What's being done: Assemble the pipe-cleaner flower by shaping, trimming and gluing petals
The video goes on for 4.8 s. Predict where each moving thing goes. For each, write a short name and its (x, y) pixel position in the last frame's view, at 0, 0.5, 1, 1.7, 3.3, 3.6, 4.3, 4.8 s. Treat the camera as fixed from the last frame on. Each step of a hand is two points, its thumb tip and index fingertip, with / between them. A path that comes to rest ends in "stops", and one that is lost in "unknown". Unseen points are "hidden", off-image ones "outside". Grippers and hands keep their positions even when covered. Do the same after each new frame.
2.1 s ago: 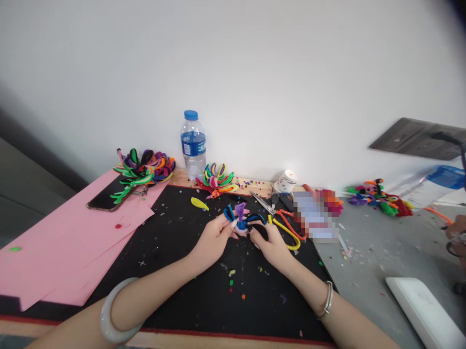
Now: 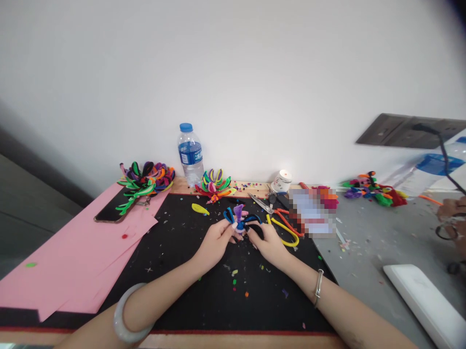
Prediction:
blue, black and purple pipe-cleaner flower: (240, 220) (240, 220) (239, 221) (233, 215) (231, 218) (230, 217) (231, 220) (233, 223)
pink hot glue gun: hidden hidden hidden (389, 228) hidden (377, 226) (328, 226) (270, 225)
left hand: (238, 224)/(245, 225) (238, 224)/(243, 225) (241, 224)/(242, 229) (231, 216)/(233, 217) (219, 207)/(238, 210) (222, 210)/(237, 211) (234, 223)/(237, 218) (237, 224)/(239, 219)
right hand: (249, 229)/(242, 230) (250, 228)/(245, 229) (249, 224)/(260, 243) (263, 215)/(260, 217) unknown

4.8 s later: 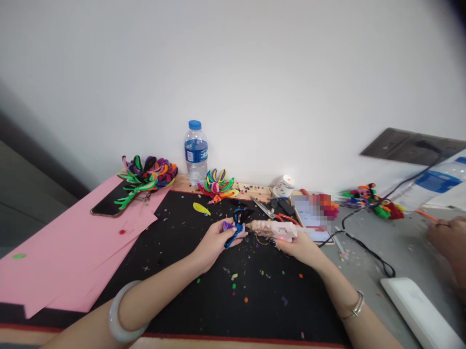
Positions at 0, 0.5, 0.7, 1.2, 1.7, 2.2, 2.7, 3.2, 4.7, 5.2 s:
pink hot glue gun: (277, 231) (277, 234) (277, 234) (276, 234) (276, 236) (276, 236) (276, 235) (276, 235) (279, 235) (348, 225)
right hand: (274, 241)/(267, 231) (275, 244)/(267, 237) (274, 245)/(266, 237) (274, 244)/(265, 235) (274, 245)/(267, 238) (274, 245)/(267, 238) (274, 244)/(266, 237) (274, 244)/(263, 233) (276, 243)/(270, 237) (328, 231)/(323, 228)

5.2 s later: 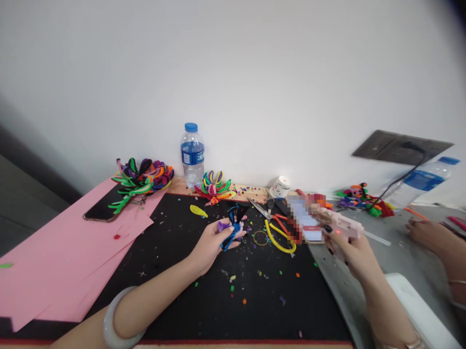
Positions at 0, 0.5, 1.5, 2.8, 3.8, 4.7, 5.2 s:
blue, black and purple pipe-cleaner flower: (232, 227) (232, 227) (220, 215) (226, 218) (227, 220) (226, 220) (229, 223)
pink hot glue gun: (341, 224) hidden hidden (353, 237) stops
black pipe-cleaner petal: hidden hidden hidden hidden (243, 199) (262, 212) (259, 223)
left hand: (236, 226)/(241, 219) (236, 227)/(239, 219) (225, 216)/(226, 212) (230, 220)/(231, 218) (230, 221)/(231, 220) (231, 221)/(232, 220) (235, 223)/(237, 221)

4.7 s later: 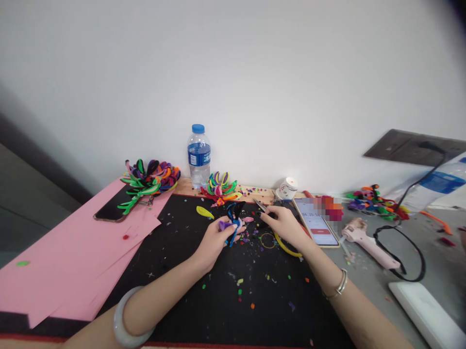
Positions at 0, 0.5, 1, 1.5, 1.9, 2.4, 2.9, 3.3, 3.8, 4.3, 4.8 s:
blue, black and purple pipe-cleaner flower: (233, 222) (237, 225) (241, 231) stops
black pipe-cleaner petal: (269, 214) (267, 225) (264, 231) (263, 232) (263, 233) (263, 233) (263, 233) (262, 234) (262, 235) (262, 234) (261, 237)
left hand: (239, 223)/(239, 222) (242, 226)/(244, 223) (249, 233)/(250, 225) (250, 236)/(250, 230) (251, 236)/(251, 229) (249, 233)/(250, 229) (249, 234)/(251, 233) stops
right hand: (262, 214)/(268, 223) (263, 225)/(262, 226) (258, 231)/(264, 236) (259, 232)/(263, 236) (259, 233)/(263, 237) (258, 234)/(264, 237) (258, 234)/(264, 238) (258, 235)/(264, 238) (258, 236)/(263, 239) (257, 234)/(255, 241) (257, 237)/(258, 246)

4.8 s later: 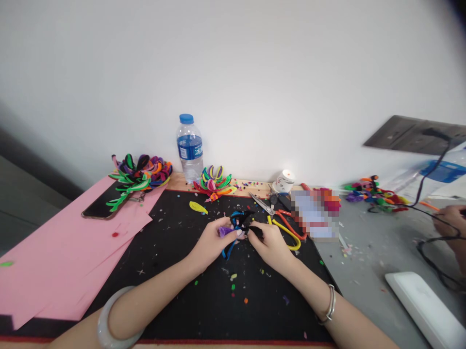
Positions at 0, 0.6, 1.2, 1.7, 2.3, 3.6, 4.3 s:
right hand: (251, 232)/(252, 241) (249, 234)/(250, 244) (249, 232)/(250, 243) (251, 228)/(255, 244) (250, 228)/(250, 241) (257, 223)/(259, 238) (252, 226)/(254, 237)

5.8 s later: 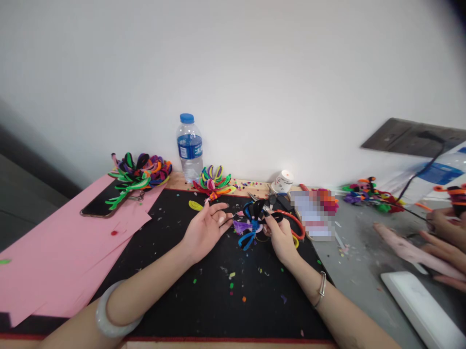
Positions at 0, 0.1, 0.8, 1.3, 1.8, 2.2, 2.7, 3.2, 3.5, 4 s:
blue, black and purple pipe-cleaner flower: (253, 224) (253, 224) (255, 226) (254, 226) (254, 226) (255, 224) (253, 229) (240, 238) stops
black pipe-cleaner petal: (275, 217) (275, 217) (276, 216) (276, 216) (276, 216) (277, 215) (274, 216) (261, 223) (257, 226) (253, 232)
left hand: (210, 200)/(225, 205) (208, 200)/(223, 210) (226, 213)/(224, 224) (218, 205)/(211, 220) (228, 215)/(223, 228) (210, 201)/(204, 211) (216, 202)/(221, 193) (241, 234)/(242, 240) (243, 236)/(240, 242) (242, 237)/(239, 243)
right hand: (266, 214)/(270, 229) (266, 214)/(269, 228) (268, 213)/(271, 227) (267, 214)/(270, 227) (268, 213)/(270, 227) (268, 212)/(271, 226) (265, 215)/(268, 227) (252, 224)/(255, 236) (249, 230)/(250, 237) (248, 233)/(244, 236)

